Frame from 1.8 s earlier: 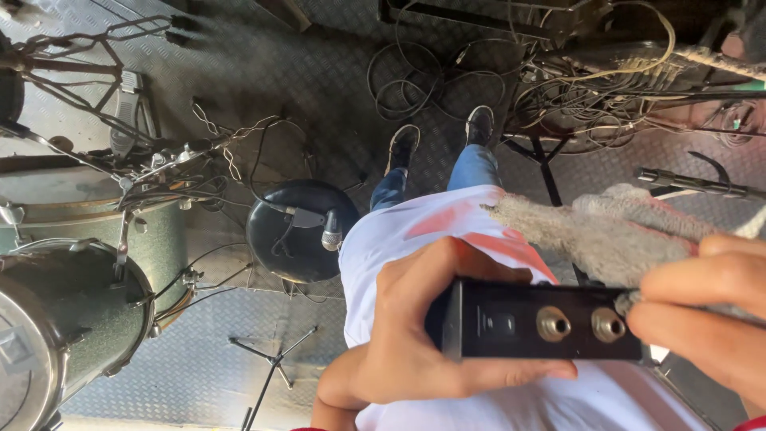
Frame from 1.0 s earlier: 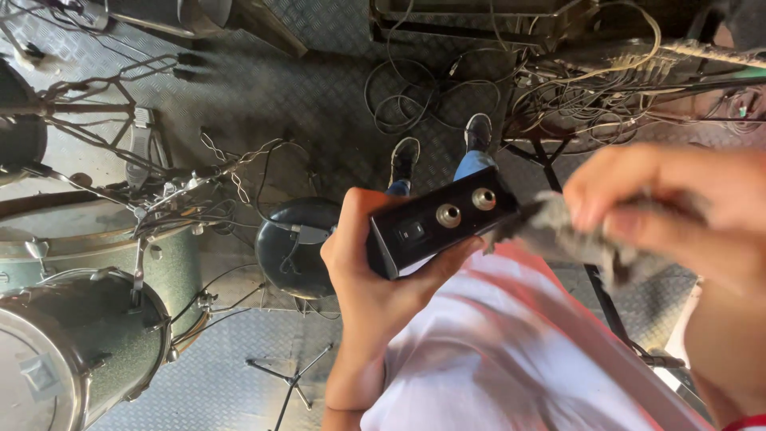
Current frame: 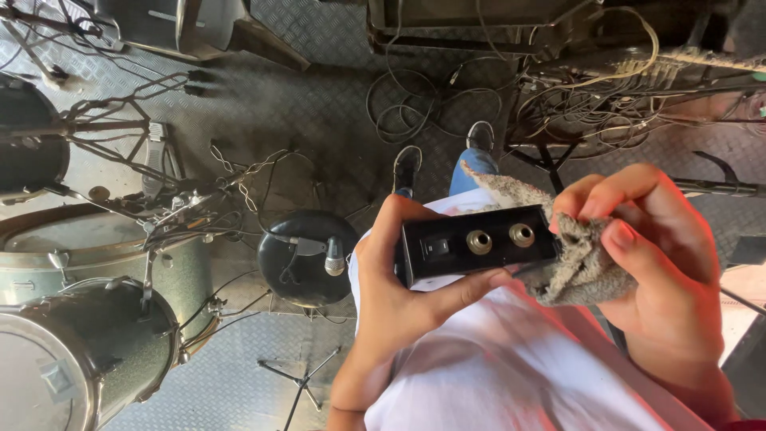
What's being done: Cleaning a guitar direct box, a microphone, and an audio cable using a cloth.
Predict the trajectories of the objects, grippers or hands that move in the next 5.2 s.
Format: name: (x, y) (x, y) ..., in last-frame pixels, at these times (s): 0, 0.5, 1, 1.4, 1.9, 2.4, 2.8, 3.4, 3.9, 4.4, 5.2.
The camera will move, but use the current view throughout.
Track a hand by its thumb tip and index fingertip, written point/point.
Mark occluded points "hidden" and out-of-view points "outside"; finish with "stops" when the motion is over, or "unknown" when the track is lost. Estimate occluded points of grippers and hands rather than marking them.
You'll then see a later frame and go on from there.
black guitar direct box: (476, 247) (592, 207) (683, 134) (644, 43) outside outside outside outside outside stops
grey cleaning cloth: (572, 257) (751, 213) outside outside outside outside outside outside outside outside outside
black audio cable with silver XLR connector: hidden hidden outside outside outside outside outside (497, 12) (537, 70) (559, 107) (571, 57)
left hand: (504, 278)/(441, 234) (664, 236)/(577, 198) outside/(691, 99) outside outside outside outside outside outside outside outside
right hand: (611, 230)/(594, 212) outside outside outside outside outside outside outside outside outside outside

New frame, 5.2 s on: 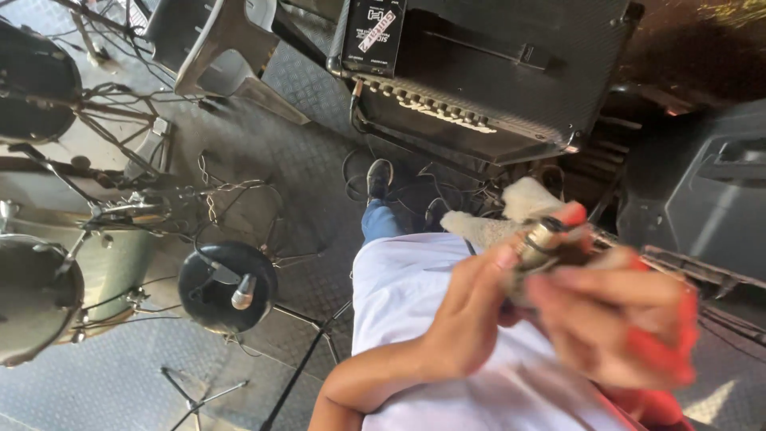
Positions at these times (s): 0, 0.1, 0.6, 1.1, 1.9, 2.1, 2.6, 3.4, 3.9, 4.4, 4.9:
grey cleaning cloth: (509, 221) (513, 248) (521, 266) (510, 265) (478, 319) (468, 324) (525, 289) (546, 271) (567, 264) (583, 269) (570, 253)
black audio cable with silver XLR connector: (535, 249) (519, 244) (526, 242) (518, 228) (482, 253) (498, 255) (496, 249) (525, 224) (542, 226) (559, 217) (553, 244)
left hand: (506, 254)/(552, 243) (496, 257)/(530, 269) (520, 299)/(550, 242) (524, 335)/(515, 284) (421, 325)/(421, 279) (429, 320)/(432, 289) (452, 329)/(457, 309) (559, 319)/(557, 317) (577, 316)/(575, 315) (597, 322)/(572, 316) (593, 326)/(586, 320)
right hand: (532, 292)/(545, 288) (517, 290)/(527, 297) (547, 295)/(559, 297) (526, 310)/(523, 314) (503, 321)/(510, 294) (472, 314)/(483, 268) (569, 294)/(597, 263) (569, 308)/(575, 294) (592, 301)/(594, 296) (587, 303)/(593, 287) (606, 279)/(604, 265)

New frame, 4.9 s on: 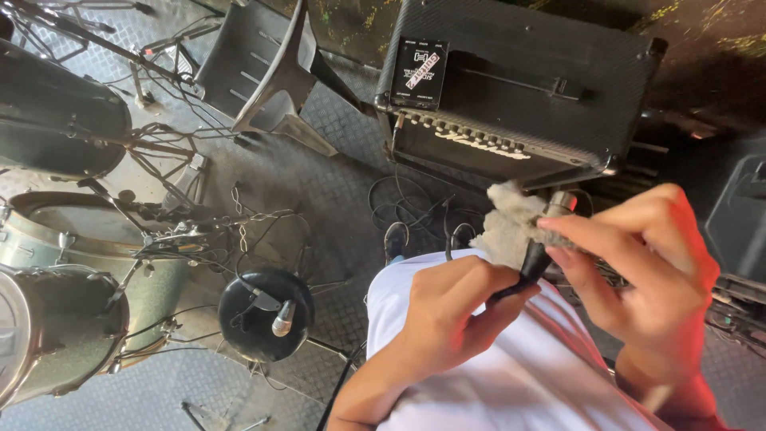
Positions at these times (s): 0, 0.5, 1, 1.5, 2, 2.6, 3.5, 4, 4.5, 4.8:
grey cleaning cloth: (512, 225) (503, 254) (616, 232) (521, 249) (517, 261) (547, 251) (503, 258) (516, 275) (524, 236) (510, 251)
black audio cable with silver XLR connector: (536, 257) (482, 289) (508, 250) (514, 192) (487, 194) (499, 261) (465, 227) (480, 239) (496, 290) (476, 309)
left hand: (527, 297)/(516, 285) (515, 300)/(489, 278) (495, 296)/(542, 245) (512, 287)/(550, 235) (491, 302)/(529, 216) (513, 293)/(500, 250) (480, 247)/(467, 220) (501, 255)/(482, 234) (489, 281)/(474, 321) (453, 289)/(439, 335)
right hand: (545, 254)/(541, 236) (506, 297)/(499, 277) (745, 178)/(733, 194) (517, 254)/(535, 245) (511, 292)/(550, 233) (571, 275)/(540, 231) (483, 266)/(485, 236) (518, 278)/(504, 266) (493, 314)/(504, 291) (492, 324)/(491, 303)

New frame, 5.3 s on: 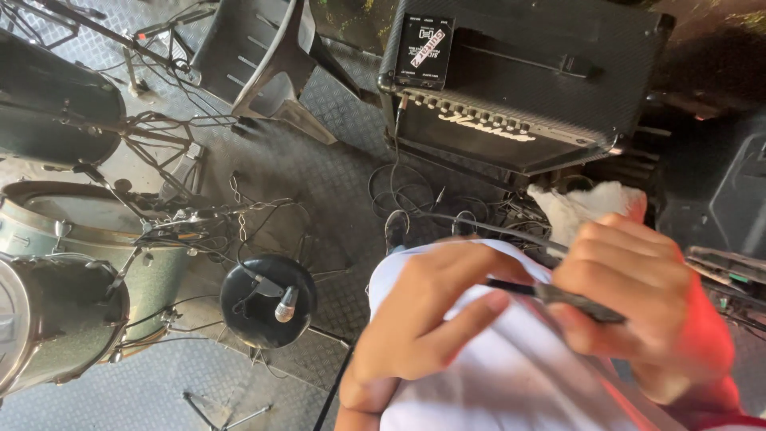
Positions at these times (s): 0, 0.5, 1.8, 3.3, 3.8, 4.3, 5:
grey cleaning cloth: (580, 221) (521, 235) (473, 239) (257, 276) (307, 243) (317, 240) (314, 246)
black audio cable with silver XLR connector: (515, 287) (489, 295) (439, 251) (302, 236) (293, 217) (276, 209) (291, 223)
left hand: (502, 299)/(515, 288) (464, 260)/(446, 311) (374, 272)/(394, 282) (312, 344)/(342, 248) (318, 336)/(313, 229) (231, 266)/(320, 217) (302, 238)/(324, 223)
right hand: (543, 302)/(558, 293) (509, 307)/(513, 286) (494, 247)/(485, 228) (285, 342)/(269, 326) (322, 291)/(286, 253) (341, 278)/(307, 216) (336, 292)/(327, 230)

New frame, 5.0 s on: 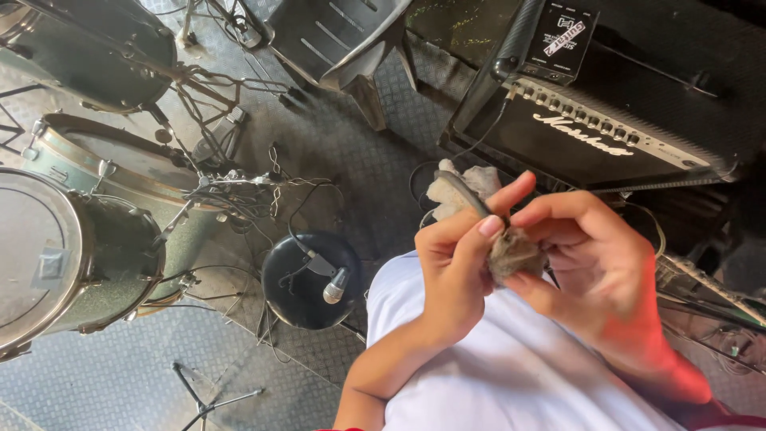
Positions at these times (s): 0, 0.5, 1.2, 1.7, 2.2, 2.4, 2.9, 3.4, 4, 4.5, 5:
grey cleaning cloth: (497, 233) (523, 256) (499, 264) (551, 215) (609, 265) (604, 263) (547, 285) (573, 296) (550, 254) (590, 279) (548, 302)
black audio cable with silver XLR connector: (475, 204) (478, 233) (464, 222) (528, 204) (552, 261) (554, 281) (509, 306) (520, 283) (521, 285) (525, 283) (496, 288)
left hand: (492, 222)/(520, 211) (453, 199)/(489, 213) (437, 191)/(469, 205) (523, 247)/(524, 285) (557, 287)/(581, 274) (545, 319)/(569, 311) (516, 351)/(544, 331) (501, 301)/(510, 252) (531, 300)/(497, 279) (514, 295)/(490, 281) (499, 309)/(466, 275)
right hand: (514, 288)/(523, 219) (529, 280)/(516, 247) (488, 275)/(493, 263) (576, 235)/(575, 197) (600, 274)/(616, 240) (599, 279)/(609, 250) (535, 298)/(547, 273) (583, 289)/(579, 268) (553, 330)/(597, 303) (614, 277)/(625, 263) (510, 324)/(523, 287)

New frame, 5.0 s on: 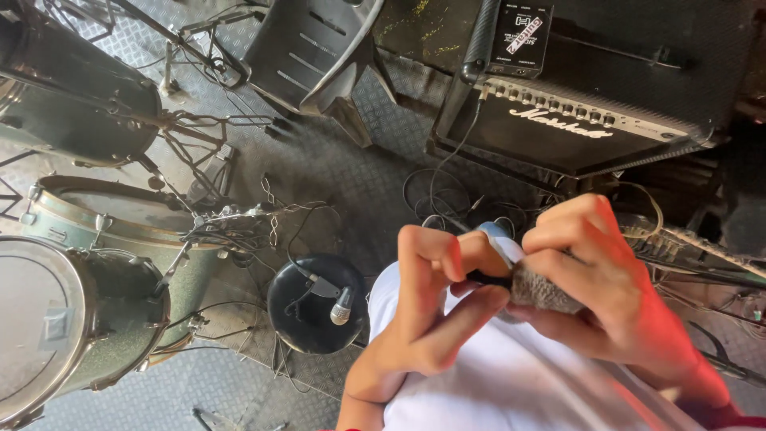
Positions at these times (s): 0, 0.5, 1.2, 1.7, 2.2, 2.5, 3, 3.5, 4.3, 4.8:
grey cleaning cloth: (545, 285) (531, 267) (531, 301) (574, 272) (526, 318) (523, 303) (564, 262) (612, 228) (481, 254) (495, 273)
black audio cable with silver XLR connector: (491, 279) (478, 286) (499, 333) (518, 276) (496, 301) (490, 311) (512, 268) (513, 257) (466, 262) (476, 262)
left hand: (495, 299)/(456, 271) (454, 298)/(396, 266) (479, 313)/(449, 344) (520, 295)/(516, 270) (482, 277)/(481, 324) (465, 276)/(453, 319) (522, 285)/(511, 283) (480, 246)/(472, 288) (404, 272)/(418, 275) (425, 277)/(458, 259)
right hand: (512, 312)/(518, 274) (527, 292)/(524, 275) (533, 343)/(524, 317) (557, 313)/(556, 272) (514, 339)/(525, 316) (534, 329)/(517, 304) (560, 311)/(552, 273) (742, 256)/(707, 186) (490, 274)/(495, 234) (495, 294)/(496, 260)

